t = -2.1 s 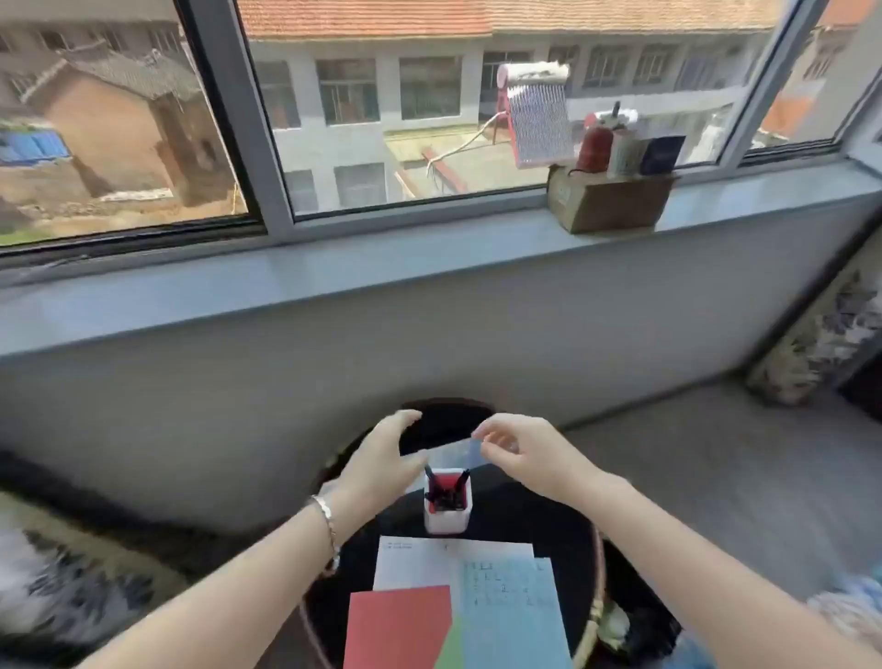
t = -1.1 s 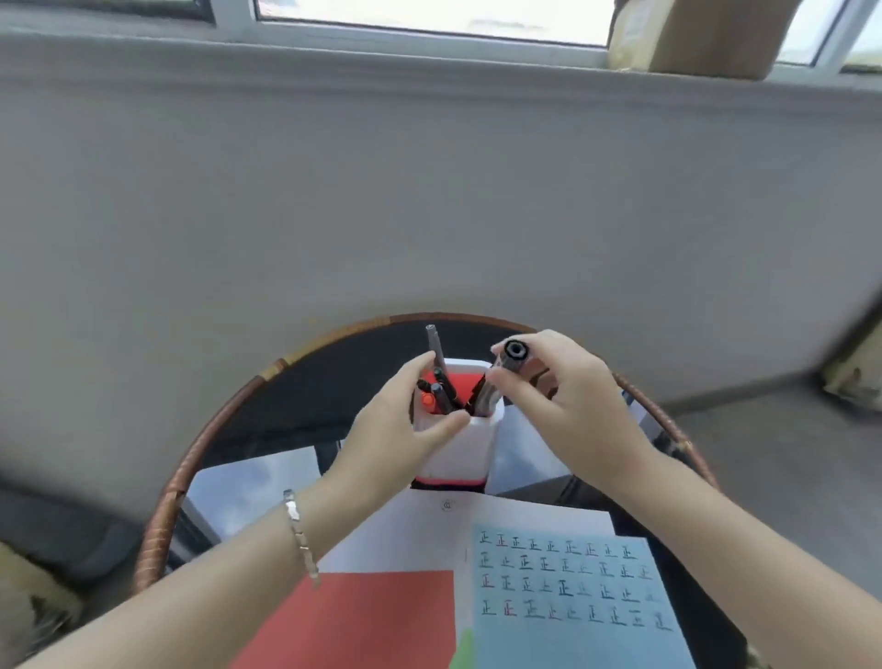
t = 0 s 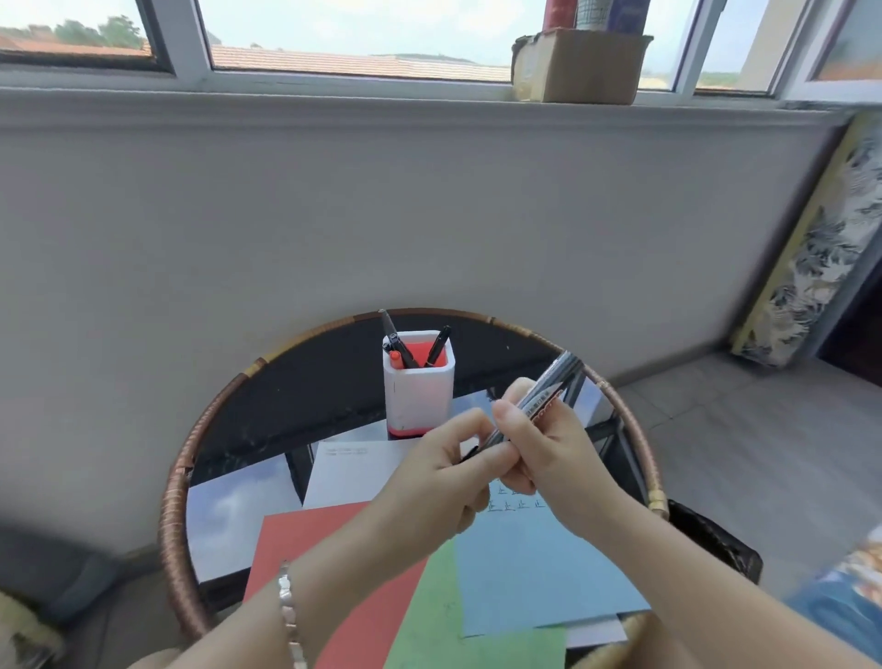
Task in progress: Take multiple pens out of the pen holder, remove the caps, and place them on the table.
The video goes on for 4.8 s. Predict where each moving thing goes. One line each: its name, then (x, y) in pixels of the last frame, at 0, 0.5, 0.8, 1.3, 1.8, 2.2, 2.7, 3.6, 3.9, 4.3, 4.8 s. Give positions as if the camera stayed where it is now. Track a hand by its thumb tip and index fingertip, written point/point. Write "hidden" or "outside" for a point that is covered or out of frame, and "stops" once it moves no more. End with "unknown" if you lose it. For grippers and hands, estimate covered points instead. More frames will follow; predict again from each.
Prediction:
thick silver marker: (540, 396) (618, 344) (628, 341) (624, 379) (632, 403) (592, 364) stops
thick black marker cap: (482, 450) (558, 420) (544, 430) (546, 385) (597, 426) hidden hidden (587, 405) stops
slim black marker: (437, 348) (437, 348) (437, 348) (437, 348) (437, 348) (437, 348) (438, 303) (516, 375) (518, 385) (568, 416) (578, 424)
small black pen cap: hidden hidden hidden hidden hidden hidden hidden hidden (465, 412) (453, 416) (565, 422)
left hand: (513, 443)/(506, 457) (582, 411)/(548, 417) (576, 430)/(537, 445) (553, 381)/(549, 374) (597, 425)/(590, 411) (425, 381)/(438, 380) (412, 344)/(408, 307) (479, 400)/(474, 423) (487, 416)/(485, 427) (458, 422)/(453, 422) (566, 425)/(557, 423)
right hand: (490, 403)/(510, 431) (557, 389)/(581, 413) (596, 370)/(621, 385) (589, 387)/(608, 390) (600, 405)/(611, 414) (449, 327)/(460, 314) (443, 273)/(443, 278) (488, 373)/(484, 392) (496, 381)/(489, 391) (553, 389)/(561, 386) (590, 398)/(566, 403)

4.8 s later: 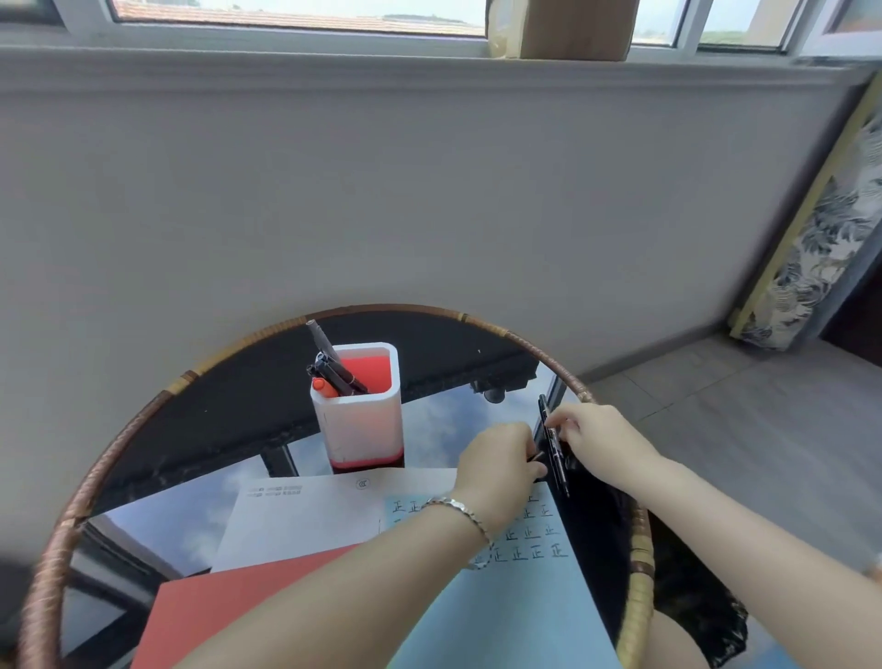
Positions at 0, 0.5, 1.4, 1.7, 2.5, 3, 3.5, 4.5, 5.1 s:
slim black marker: (555, 447) hidden hidden (514, 446) stops
small black pen cap: (535, 457) (506, 483) (506, 483) (506, 483) (506, 483) (506, 483) (506, 483) (506, 483) hidden
slim black marker: hidden hidden (387, 378) (469, 417) (517, 399) (510, 435) (526, 443) hidden (483, 432)
small black pen cap: hidden hidden (330, 391) (371, 470) (348, 500) (416, 487) (507, 454) hidden hidden
red and black marker: (322, 386) (322, 386) (322, 386) (322, 386) (322, 386) (322, 386) (322, 386) (317, 362) (414, 428)
left hand: (539, 454)/(529, 452) (315, 444)/(335, 439) (378, 385)/(380, 375) (406, 455)/(419, 462) (354, 497)/(369, 470) (417, 485)/(421, 494) (502, 450)/(489, 442) (326, 386)/(315, 347) (365, 471)/(387, 461)
right hand: (570, 418)/(543, 422) (358, 365)/(342, 349) (394, 391)/(386, 384) (413, 423)/(413, 455) (489, 383)/(484, 396) (487, 429)/(491, 433) (516, 429)/(510, 421) (293, 362)/(295, 348) (390, 425)/(380, 444)

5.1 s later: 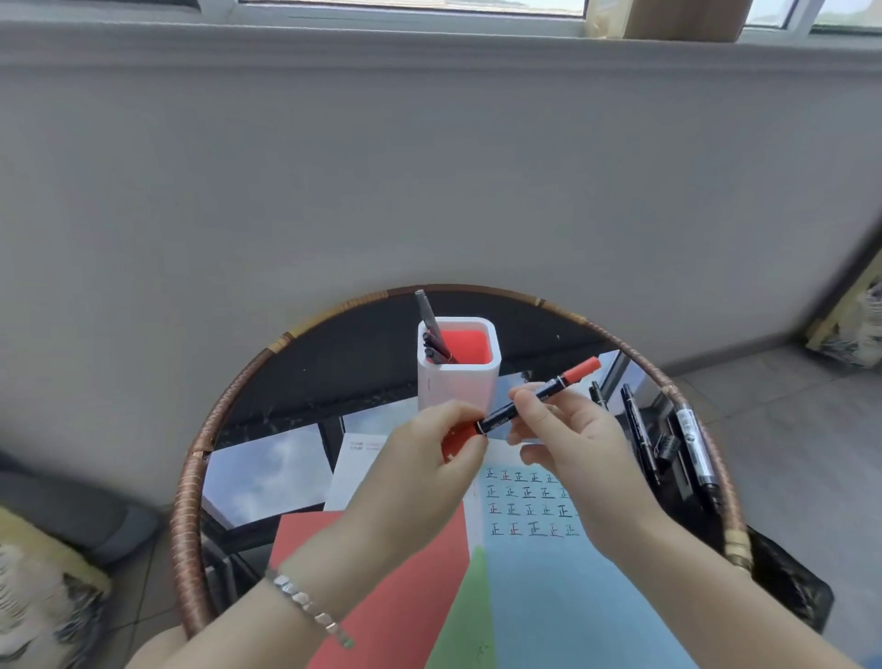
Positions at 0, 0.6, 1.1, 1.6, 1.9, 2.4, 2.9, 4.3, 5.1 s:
red and black marker: (537, 395) (555, 423) (566, 418) (592, 417) (605, 417) (602, 439) stops
red pen cap: (459, 439) (484, 478) (455, 467) (552, 438) (575, 429) stops
slim black marker: hidden hidden hidden hidden hidden hidden (427, 342) (552, 425) (532, 416)
small black pen cap: hidden hidden hidden hidden hidden hidden hidden (485, 465) (434, 468)
left hand: (482, 431)/(502, 425) (512, 455)/(541, 456) (450, 461)/(447, 451) (541, 434)/(534, 438) (552, 421)/(537, 421) (540, 413)/(540, 398) (368, 423)/(382, 407) (515, 456)/(516, 460) (439, 466)/(445, 469)
right hand: (513, 390)/(504, 407) (523, 428)/(509, 436) (541, 396)/(553, 390) (564, 407)/(564, 396) (572, 407)/(564, 401) (563, 379)/(551, 374) (419, 341)/(432, 349) (521, 427)/(510, 433) (524, 398)/(523, 403)

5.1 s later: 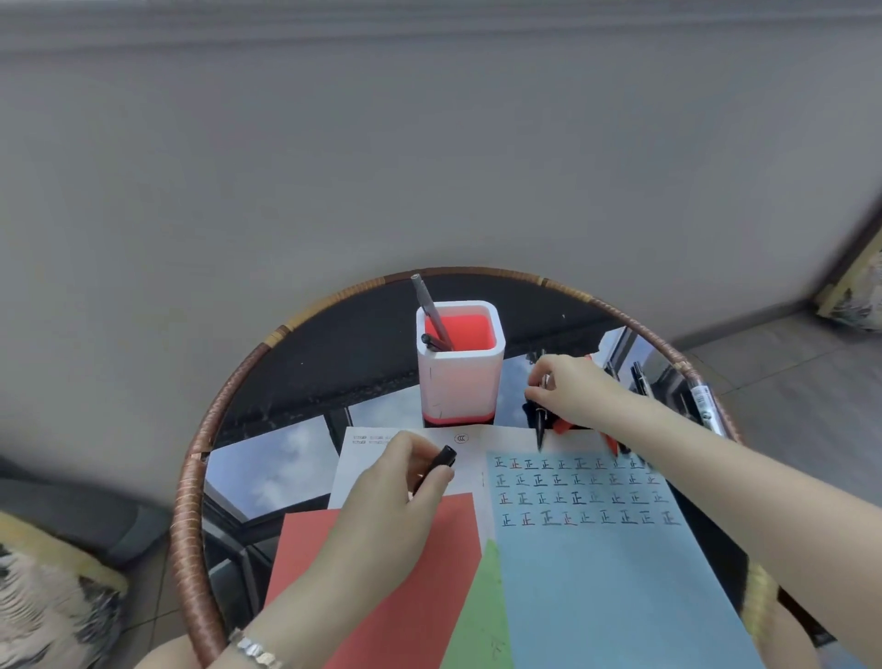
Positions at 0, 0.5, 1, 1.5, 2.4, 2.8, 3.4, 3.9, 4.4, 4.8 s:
slim black marker: (540, 401) (583, 408) (583, 431) stops
small black pen cap: (438, 462) (566, 426) (563, 438) stops
slim black marker: (434, 342) (434, 342) (434, 342) (439, 320) (541, 403) (545, 408) (576, 390) (526, 410) (558, 410) (554, 415)
small black pen cap: hidden hidden hidden hidden (494, 436) (484, 447) (450, 454) (425, 459) (544, 432) (530, 446)
left hand: (444, 459)/(450, 463) (563, 418)/(550, 416) (423, 410)/(434, 399) (409, 400)/(408, 362) (515, 449)/(524, 395) (501, 437)/(511, 458) (467, 442)/(485, 425) (448, 457)/(432, 448) (544, 426)/(536, 423) (458, 424)/(469, 417)
right hand: (531, 383)/(530, 387) (579, 387)/(573, 383) (465, 336)/(461, 321) (429, 311)/(426, 301) (530, 393)/(527, 410) (513, 420)/(516, 407) (570, 373)/(565, 343) (511, 395)/(509, 380) (561, 399)/(543, 393) (484, 322)/(478, 314)

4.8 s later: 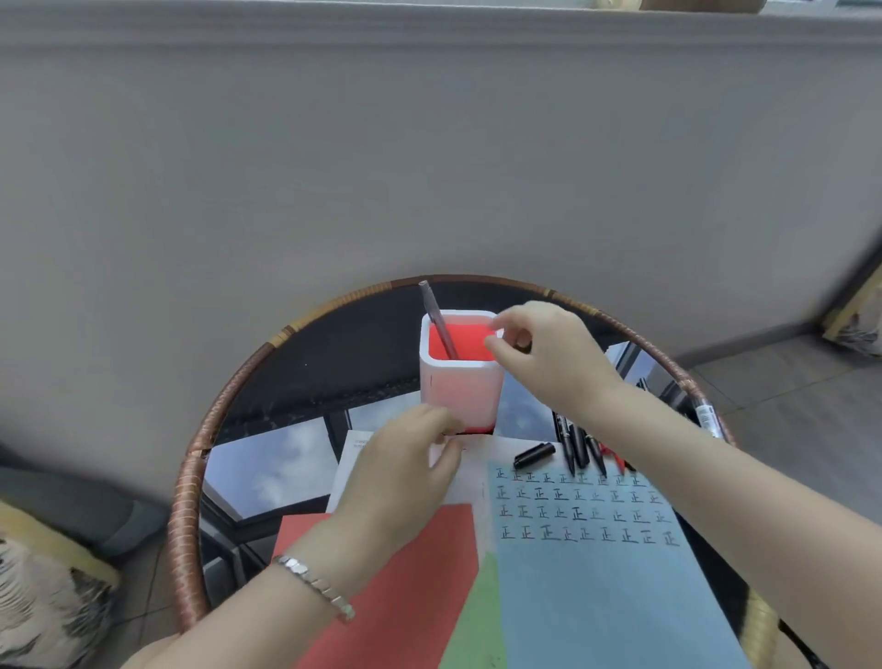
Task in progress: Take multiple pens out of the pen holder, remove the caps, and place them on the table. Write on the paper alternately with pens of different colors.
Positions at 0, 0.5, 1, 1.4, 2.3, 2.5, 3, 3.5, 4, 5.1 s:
long grey pen: (438, 319) (450, 326) (537, 319) (573, 374) (591, 440) (665, 454) (823, 497) (648, 532) (605, 529) (600, 532)
grey pen cap: hidden hidden (452, 355) (434, 388) (403, 446) (397, 457) (394, 479) stops
left hand: (462, 433)/(474, 427) (361, 404)/(385, 395) (467, 351)/(477, 344) (518, 415)/(505, 432) (482, 454)/(495, 426) (381, 467)/(396, 445) (511, 545)/(508, 476) (543, 609)/(527, 498) (535, 599)/(513, 495) (537, 599)/(515, 495)
right hand: (492, 332)/(486, 324) (436, 303)/(450, 324) (590, 264)/(576, 285) (514, 380)/(516, 400) (523, 420)/(532, 454) (600, 428)/(604, 453) (719, 452)/(706, 462) (547, 494)/(569, 539) (534, 495)/(547, 552) (532, 504)/(544, 553)

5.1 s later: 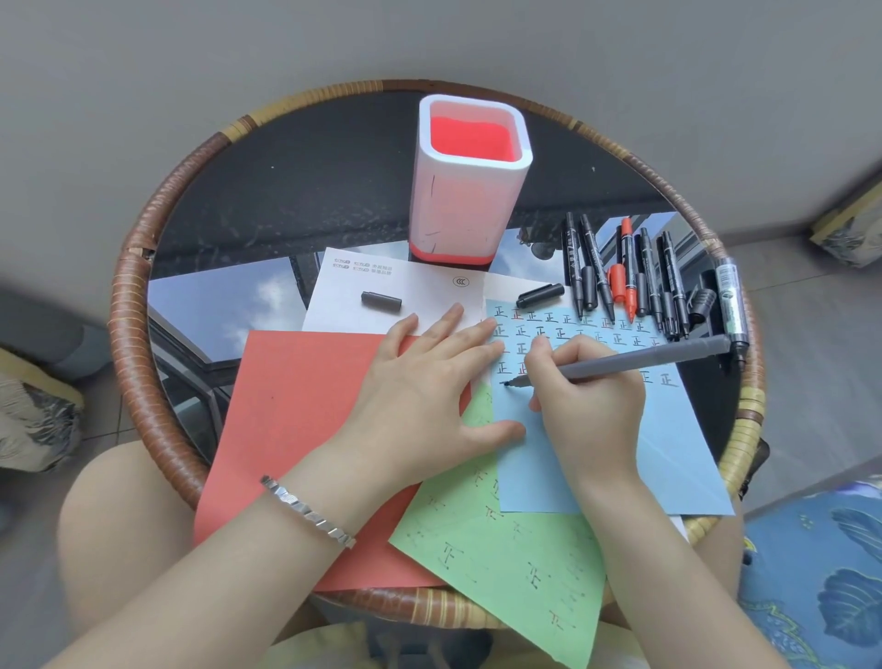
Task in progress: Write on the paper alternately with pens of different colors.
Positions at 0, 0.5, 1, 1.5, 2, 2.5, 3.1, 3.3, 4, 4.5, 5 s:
slim black marker: (573, 265) (573, 265) (573, 265) (573, 265) (574, 264) (574, 264) (619, 233) (697, 315) (644, 362) (632, 363) (632, 360)
long grey pen: (620, 363) (625, 363) (616, 363) (701, 357) (551, 260) (501, 280) stops
right hand: (537, 338)/(543, 386) (541, 340)/(549, 388) (530, 343)/(542, 388) (598, 305)/(613, 343) (566, 270)/(540, 237) (590, 234)/(577, 225) (601, 228)/(594, 262) (625, 266)/(613, 300) (563, 335)/(563, 386) (549, 335)/(550, 385) (555, 337)/(552, 385)

